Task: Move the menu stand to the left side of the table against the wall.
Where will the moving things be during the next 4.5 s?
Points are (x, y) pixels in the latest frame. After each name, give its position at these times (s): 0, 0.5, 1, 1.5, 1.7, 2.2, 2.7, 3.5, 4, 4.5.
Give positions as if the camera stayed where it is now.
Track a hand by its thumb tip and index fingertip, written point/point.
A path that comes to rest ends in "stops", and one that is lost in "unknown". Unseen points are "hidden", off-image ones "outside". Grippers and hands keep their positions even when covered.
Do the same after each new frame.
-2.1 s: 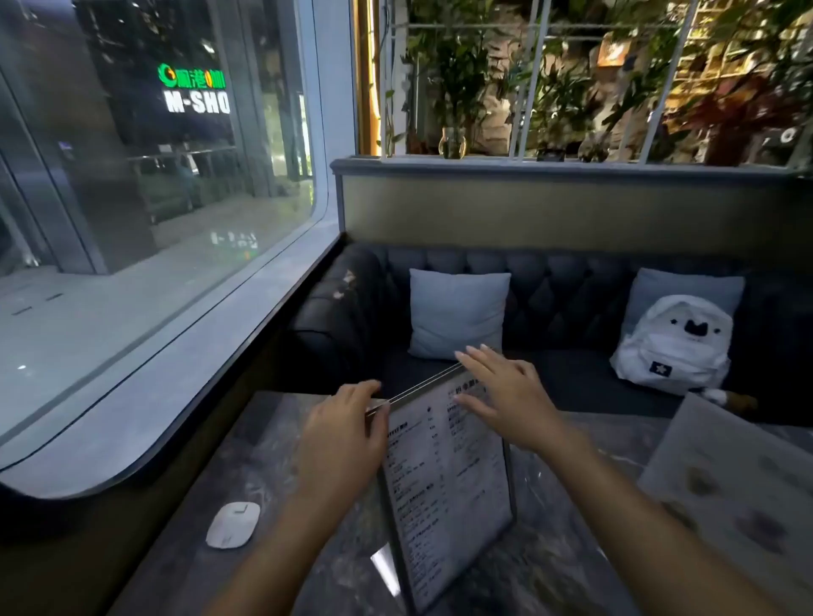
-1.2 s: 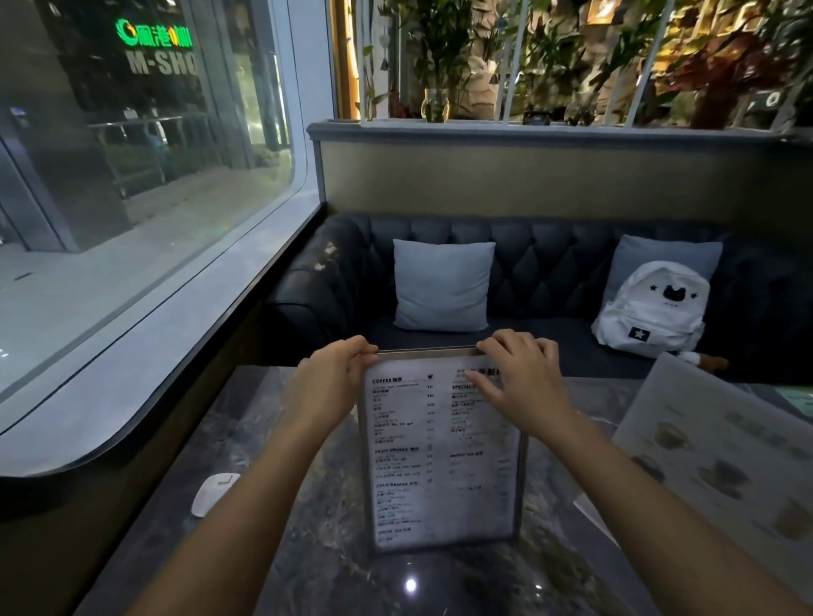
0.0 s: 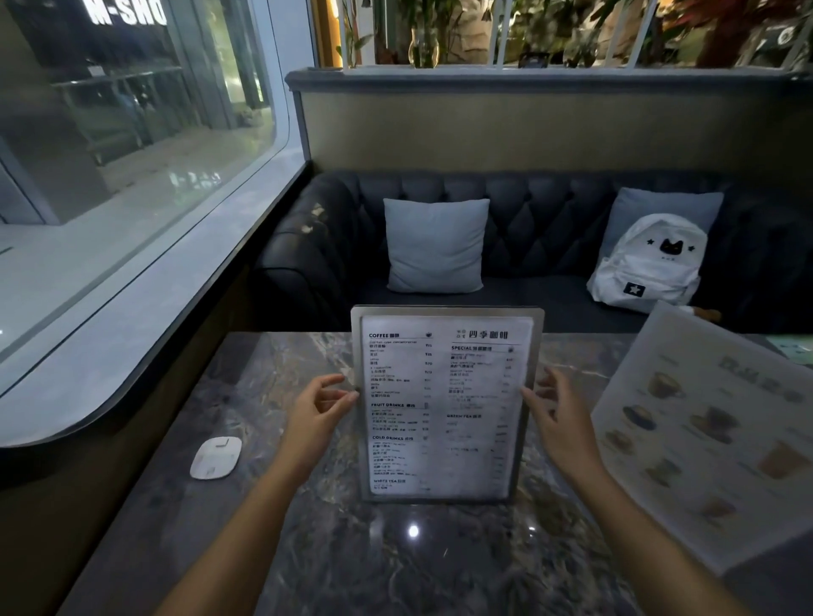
gray-framed text coffee menu stand: (442, 406) (442, 402) (386, 425) (81, 593) outside outside outside outside outside outside
left hand: (355, 393)/(348, 376) (365, 416)/(371, 410) (321, 444)/(325, 439) (100, 602)/(95, 596) outside outside outside outside outside outside
right hand: (520, 385)/(534, 364) (515, 407)/(509, 405) (479, 410)/(472, 409) (312, 454)/(304, 458) (239, 491)/(227, 499) (141, 560)/(121, 571) (170, 574)/(163, 571) (183, 608)/(190, 598) (196, 604)/(206, 599) outside/(143, 610)

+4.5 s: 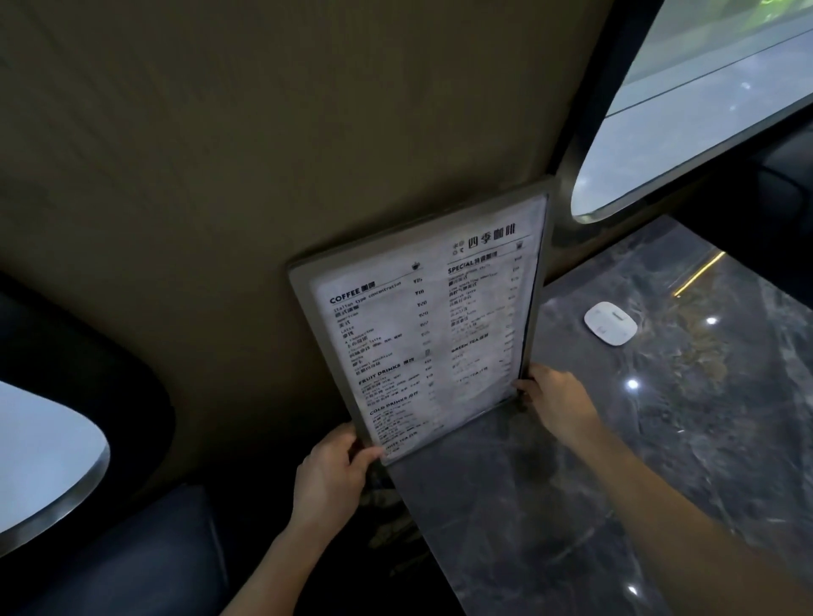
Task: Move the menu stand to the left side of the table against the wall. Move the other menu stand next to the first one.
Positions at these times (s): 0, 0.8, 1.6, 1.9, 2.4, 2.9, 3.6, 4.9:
gray-framed text coffee menu stand: (436, 333) (424, 327) (412, 319) stops
clear acrylic menu stand with drink pictures: outside outside outside outside outside outside outside (669, 323)
left hand: (380, 438)/(377, 425) (380, 440)/(367, 460) (721, 547)/(693, 500) outside outside outside outside (602, 296)/(651, 296)
right hand: (520, 380)/(523, 384) (527, 379)/(533, 381) outside outside outside outside outside (746, 353)/(747, 366)

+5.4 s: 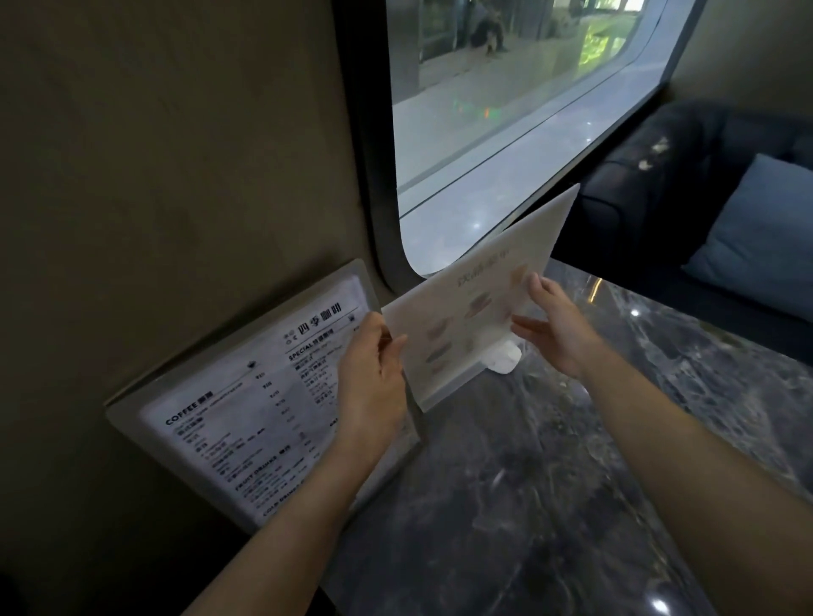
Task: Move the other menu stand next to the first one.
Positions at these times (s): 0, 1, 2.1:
clear acrylic menu stand with drink pictures: (475, 311) (450, 295) (448, 283)
left hand: (404, 331)/(412, 336) (401, 284)/(404, 269) (398, 274)/(399, 246)
right hand: (526, 274)/(514, 278) (491, 245)/(480, 257) (481, 240)/(469, 256)

